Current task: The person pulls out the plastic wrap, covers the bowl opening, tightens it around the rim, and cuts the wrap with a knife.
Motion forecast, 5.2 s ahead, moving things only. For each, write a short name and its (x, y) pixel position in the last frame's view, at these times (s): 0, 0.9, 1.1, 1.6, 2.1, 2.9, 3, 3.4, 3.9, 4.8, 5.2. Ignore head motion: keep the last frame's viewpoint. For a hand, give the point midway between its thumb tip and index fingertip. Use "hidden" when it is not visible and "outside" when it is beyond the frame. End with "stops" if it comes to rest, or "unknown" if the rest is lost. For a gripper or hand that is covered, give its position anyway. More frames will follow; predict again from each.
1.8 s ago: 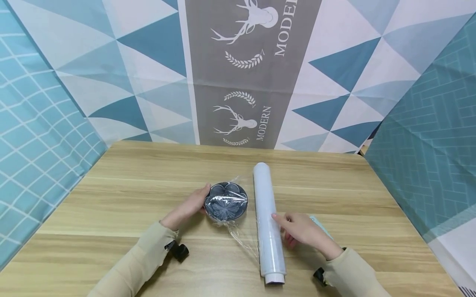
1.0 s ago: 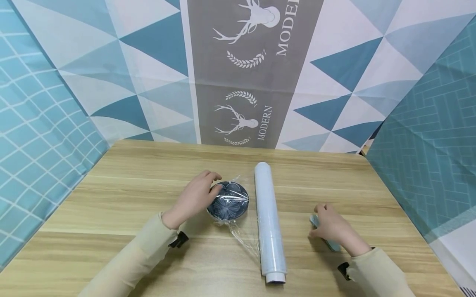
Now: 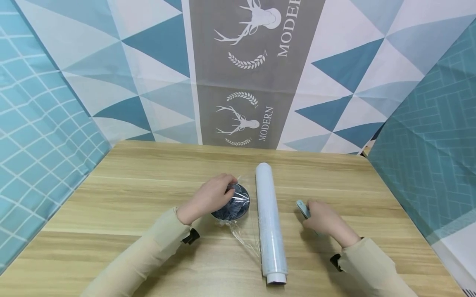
folding knife with mint handle: (306, 212) (265, 187) (261, 185) (259, 190) (261, 185) (261, 183) (262, 183) (262, 184) (261, 189) (261, 184) (263, 179)
left hand: (232, 187) (252, 191) (253, 191) (249, 194) (245, 188) (241, 186) (241, 184) (241, 181) (245, 180) (249, 171) (251, 165)
right hand: (304, 220) (260, 186) (255, 189) (253, 195) (255, 195) (260, 197) (260, 196) (261, 193) (262, 200) (257, 185) (259, 180)

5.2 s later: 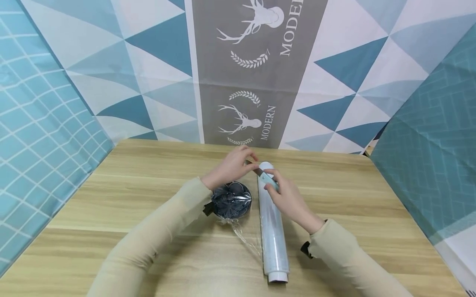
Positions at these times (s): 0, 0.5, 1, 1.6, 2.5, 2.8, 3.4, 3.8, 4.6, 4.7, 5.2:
folding knife with mint handle: (265, 177) (267, 170) (266, 174) (266, 176) (263, 180) (262, 180) (261, 178) (262, 178) (266, 191) (266, 192) (269, 196)
left hand: (253, 164) (244, 158) (246, 162) (241, 174) (241, 175) (243, 177) (248, 178) (249, 178) (246, 175) stops
right hand: (261, 179) (264, 170) (263, 176) (262, 177) (260, 182) (258, 182) (257, 179) (259, 179) (263, 191) (263, 192) (265, 196)

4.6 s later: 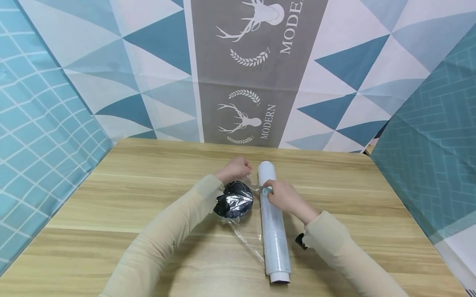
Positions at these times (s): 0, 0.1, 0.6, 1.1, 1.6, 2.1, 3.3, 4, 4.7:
folding knife with mint handle: (266, 191) (266, 192) (269, 196) (263, 187) (263, 194) (266, 199) (262, 204) (267, 212) (267, 230)
left hand: (246, 174) (247, 174) (248, 173) (249, 175) (247, 172) (246, 170) (256, 180) (252, 181) (251, 182)
right hand: (263, 190) (263, 192) (265, 196) (259, 187) (259, 193) (263, 198) (259, 206) (263, 213) (263, 231)

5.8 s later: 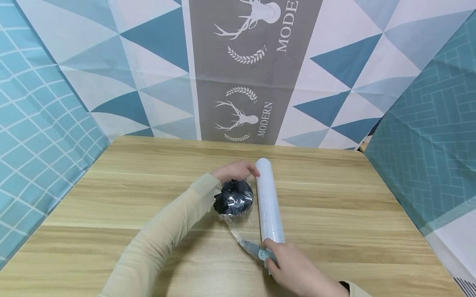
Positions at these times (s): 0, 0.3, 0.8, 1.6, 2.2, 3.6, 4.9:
dark blue patterned bowl: (235, 198) (235, 198) (235, 198) (235, 198) (235, 198) (227, 200) (221, 199)
folding knife with mint handle: (263, 255) (262, 260) (264, 270) (260, 271) (263, 273) hidden (292, 220)
left hand: (247, 178) (248, 178) (248, 179) (248, 179) (249, 185) (233, 186) (220, 180)
right hand: (257, 260) (256, 266) (259, 277) (253, 276) (257, 281) unknown

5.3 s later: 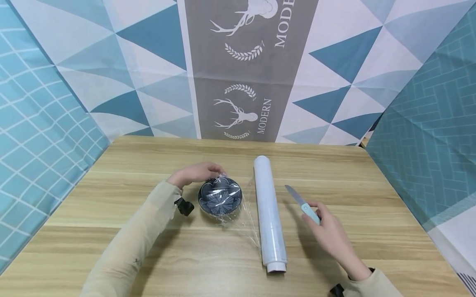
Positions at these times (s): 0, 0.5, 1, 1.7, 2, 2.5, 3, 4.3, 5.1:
folding knife with mint handle: (306, 208) (313, 211) (309, 216) (306, 224) (305, 225) stops
left hand: (218, 175) (224, 175) (225, 179) (223, 181) (224, 181) (223, 182) (223, 181) (212, 177) (206, 180)
right hand: (302, 210) (310, 215) (307, 222) (303, 229) (302, 230) (274, 191) (239, 188) (230, 187) (236, 184)

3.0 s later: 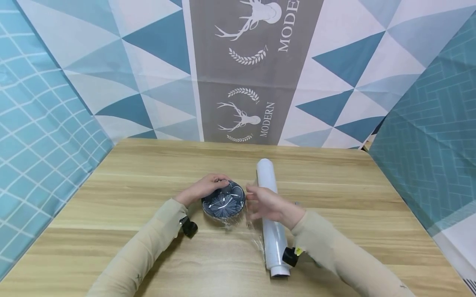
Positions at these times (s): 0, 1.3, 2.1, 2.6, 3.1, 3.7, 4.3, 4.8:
left hand: (226, 184) (215, 180) (209, 182) (208, 183) (208, 183) (204, 179) (202, 175) (221, 179)
right hand: (242, 191) (233, 190) (240, 187) (240, 186) (239, 186) (238, 186) (245, 182) (256, 190)

